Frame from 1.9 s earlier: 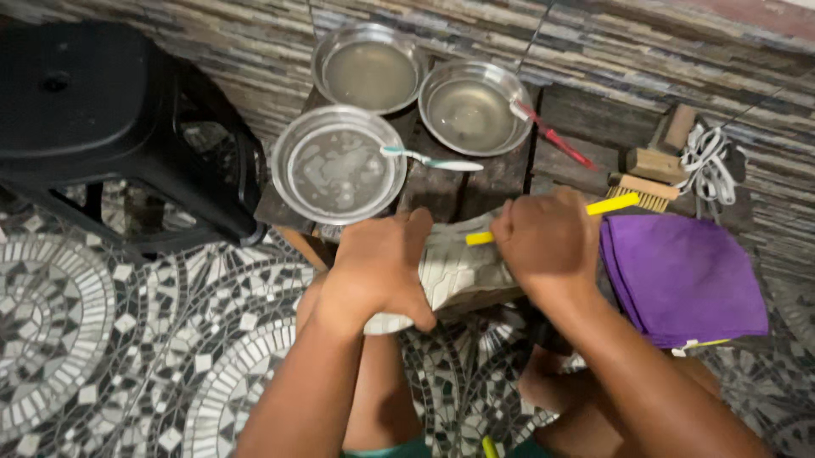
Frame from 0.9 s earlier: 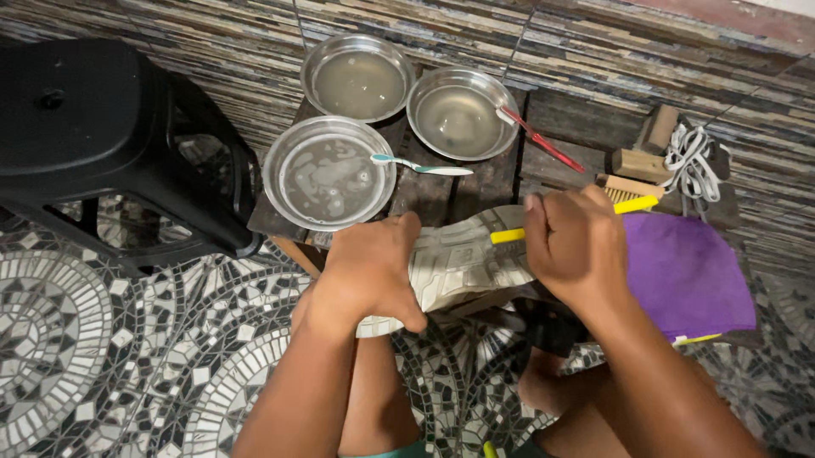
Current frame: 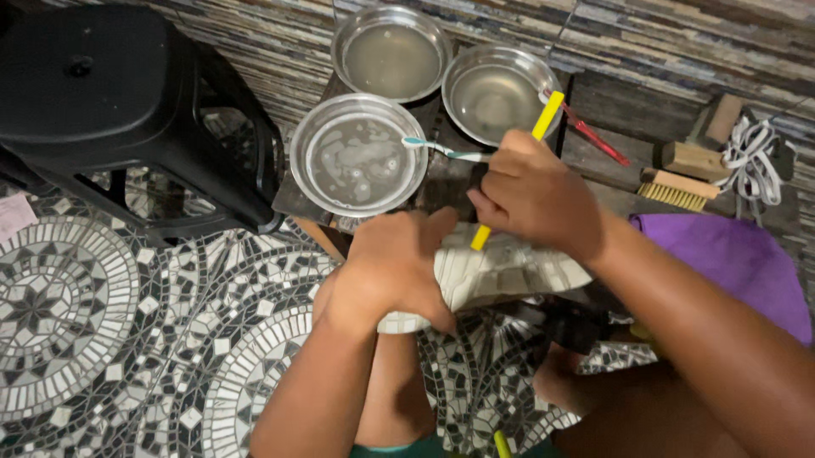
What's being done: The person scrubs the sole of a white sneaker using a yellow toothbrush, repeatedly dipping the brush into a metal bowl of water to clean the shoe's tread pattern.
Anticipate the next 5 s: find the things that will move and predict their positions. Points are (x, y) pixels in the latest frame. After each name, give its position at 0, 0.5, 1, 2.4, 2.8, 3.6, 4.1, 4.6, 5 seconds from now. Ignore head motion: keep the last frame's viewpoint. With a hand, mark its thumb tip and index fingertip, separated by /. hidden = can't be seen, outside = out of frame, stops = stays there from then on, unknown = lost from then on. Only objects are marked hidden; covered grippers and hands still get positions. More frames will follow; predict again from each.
yellow toothbrush: (517, 170) (494, 191) (477, 230) (507, 226) (565, 171) (612, 229) (586, 239) (582, 241) (573, 238)
left hand: (447, 326)/(449, 244) (446, 323)/(442, 248) (447, 327)/(447, 250) (445, 328)/(443, 247) (448, 323)/(440, 241) (452, 332)/(436, 230) (466, 326)/(451, 219) (484, 326)/(454, 234) (499, 323)/(481, 274)
right hand: (476, 216)/(495, 214) (456, 208)/(480, 221) (452, 252)/(467, 253) (452, 250)/(481, 245) (506, 183)/(532, 202) (573, 232)/(562, 224) (556, 241)/(538, 237) (554, 240)/(542, 235) (546, 240)/(534, 234)

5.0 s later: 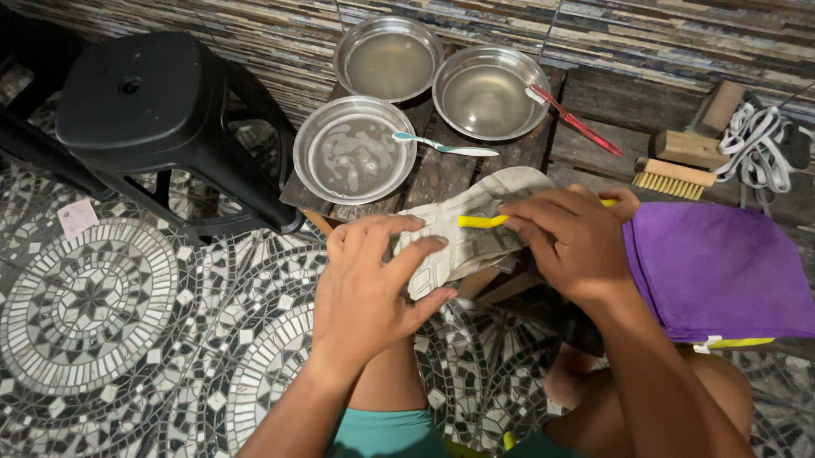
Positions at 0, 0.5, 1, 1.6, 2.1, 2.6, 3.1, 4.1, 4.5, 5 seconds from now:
left hand: (457, 287)/(439, 242) (455, 280)/(448, 269) (458, 280)/(450, 283) (453, 271)/(448, 262) (453, 266)/(449, 275) (488, 303)/(478, 304) (489, 316)/(464, 316) (465, 317)/(414, 202) (460, 310)/(414, 205) (444, 305)/(433, 200)
right hand: (513, 217)/(503, 211) (510, 212)/(502, 210) (507, 214)/(503, 211) (513, 210)/(502, 207) (504, 213)/(499, 206) (505, 210)/(500, 204) (507, 211)/(501, 204) (515, 210)/(503, 205) (523, 217)/(506, 222) (484, 224)/(485, 218)

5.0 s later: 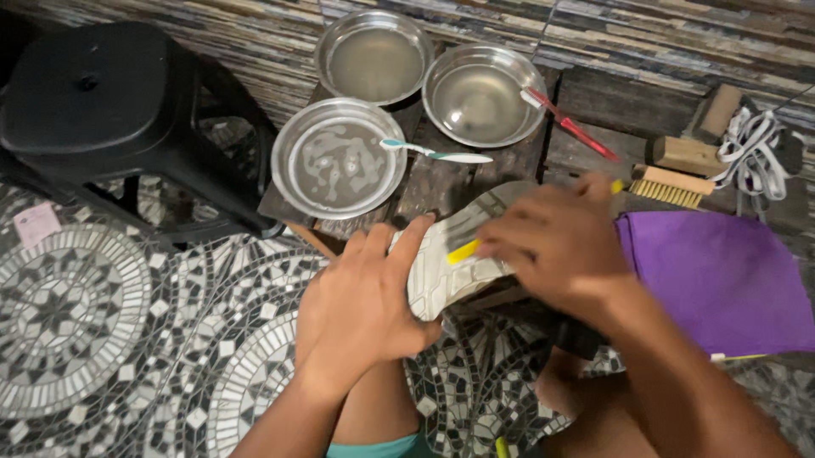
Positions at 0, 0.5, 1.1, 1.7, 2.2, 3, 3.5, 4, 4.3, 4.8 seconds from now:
yellow toothbrush: (535, 223) (558, 216) (546, 222) (528, 230) (551, 222) (549, 203) (529, 216) (509, 222) (514, 218) (530, 210)
right hand: (482, 245)/(483, 238) (490, 224)/(496, 241) (487, 231)/(492, 249) (497, 238)/(485, 250) (488, 235)/(497, 242) (508, 221)/(487, 237) (468, 230)/(482, 233) (478, 227)/(471, 242) (471, 233)/(477, 242) (489, 221)/(485, 234)

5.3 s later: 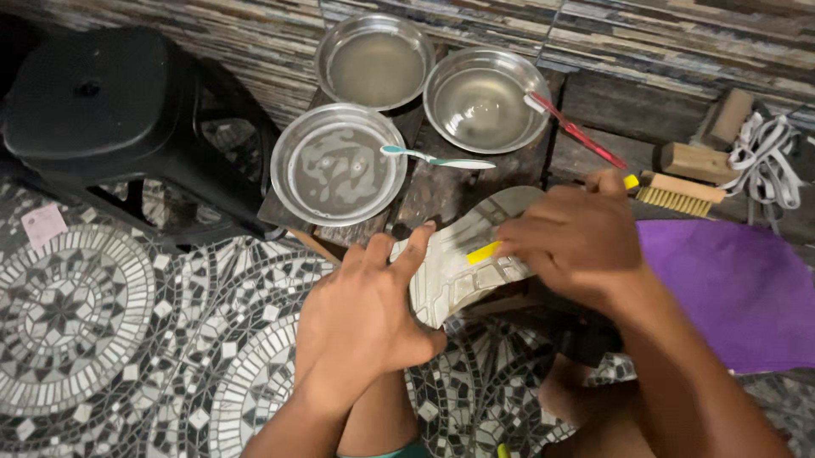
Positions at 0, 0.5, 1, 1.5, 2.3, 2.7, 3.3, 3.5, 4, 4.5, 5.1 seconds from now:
yellow toothbrush: (553, 220) (553, 222) (558, 220) (541, 220) (506, 250) (515, 248) (557, 239) (535, 241) (536, 240) (531, 237) (508, 271)
right hand: (490, 243)/(496, 245) (515, 236)/(501, 246) (515, 230)/(506, 248) (519, 224)/(486, 244) (461, 256)/(464, 269) (459, 253)/(470, 268) (491, 261)/(498, 256) (480, 262)/(485, 257) (478, 270)/(482, 265) (477, 275)/(482, 271) (472, 290)/(505, 291)

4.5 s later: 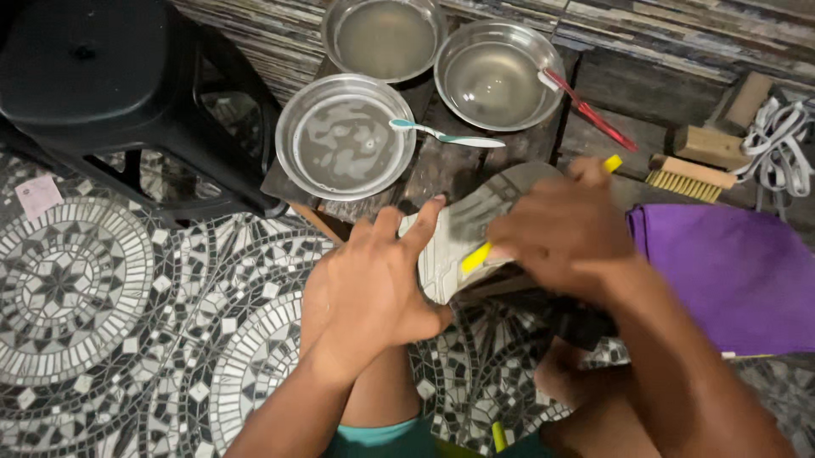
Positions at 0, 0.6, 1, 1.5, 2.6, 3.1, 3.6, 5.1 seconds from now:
white sneaker: (446, 247) (445, 249) (443, 249) (439, 247) (430, 259) (431, 256) (431, 255) (437, 253)
yellow toothbrush: (541, 214) (514, 250) (548, 217) (540, 219) (472, 234) (469, 245) (470, 243) (507, 169)
left hand: (448, 319)/(436, 203) (443, 319)/(433, 201) (446, 320)/(431, 204) (443, 326)/(425, 189) (424, 323)/(414, 197) (426, 322)/(415, 197) stops
right hand: (486, 251)/(489, 248) (478, 268)/(510, 270) (501, 259)/(498, 253) (491, 250)/(499, 235) (427, 256)/(456, 267) (444, 259)/(470, 272) (443, 267)/(486, 265) (481, 179)/(495, 204)

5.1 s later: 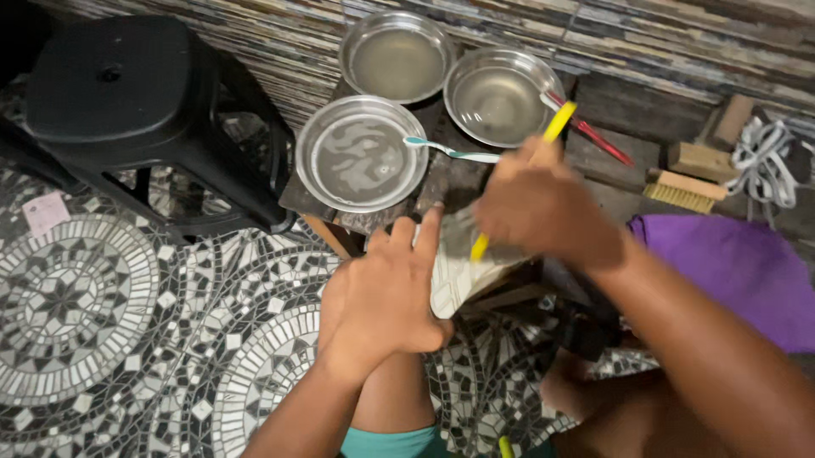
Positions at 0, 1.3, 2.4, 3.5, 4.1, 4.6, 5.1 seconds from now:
white sneaker: (456, 260) (461, 260) (457, 258) (458, 260) (457, 259) (463, 260) (411, 267)
yellow toothbrush: (522, 181) (563, 212) (537, 214) (533, 235) (512, 239) (602, 178) (532, 155)
left hand: (448, 330)/(434, 208) (452, 333)/(443, 211) (450, 334)/(441, 211) (445, 333)/(441, 211) (446, 333)/(441, 211) (448, 332)/(434, 210) (356, 299)/(408, 218)
right hand: (498, 189)/(511, 213) (506, 245)/(507, 244) (501, 253)/(498, 249) (513, 250)/(504, 259) (487, 275)/(491, 270) (557, 186)/(561, 179) (520, 159)/(502, 149)

